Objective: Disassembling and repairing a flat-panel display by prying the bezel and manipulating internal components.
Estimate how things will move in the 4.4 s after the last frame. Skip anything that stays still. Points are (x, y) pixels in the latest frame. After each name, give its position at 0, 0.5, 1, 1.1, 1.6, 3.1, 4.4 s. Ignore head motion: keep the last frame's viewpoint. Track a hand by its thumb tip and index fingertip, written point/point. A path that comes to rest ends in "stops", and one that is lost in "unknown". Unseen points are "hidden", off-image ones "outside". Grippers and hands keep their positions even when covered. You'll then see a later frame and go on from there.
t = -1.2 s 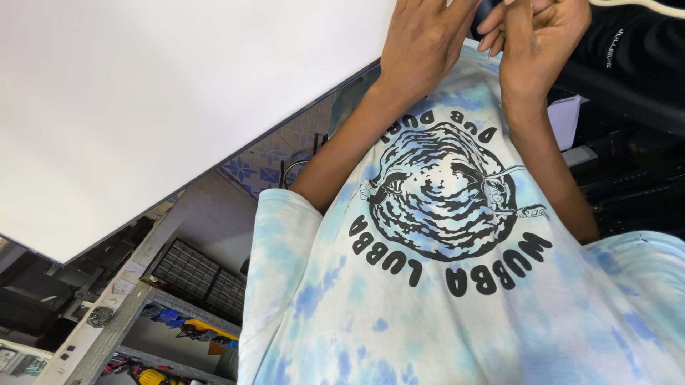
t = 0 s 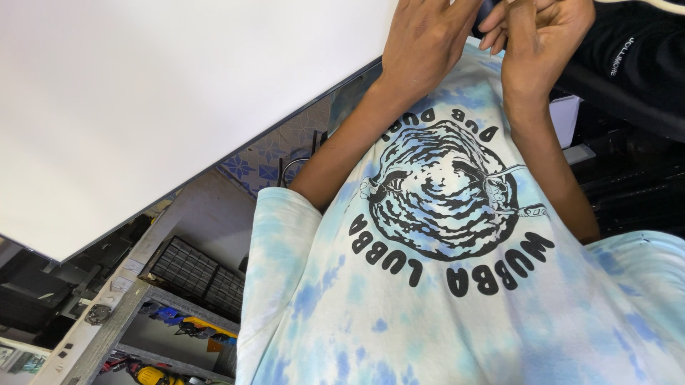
right hand: outside/(486, 26) outside/(489, 26) outside/(489, 26) outside/(490, 25) outside/(492, 24) outside/(489, 23) outside/(485, 7)

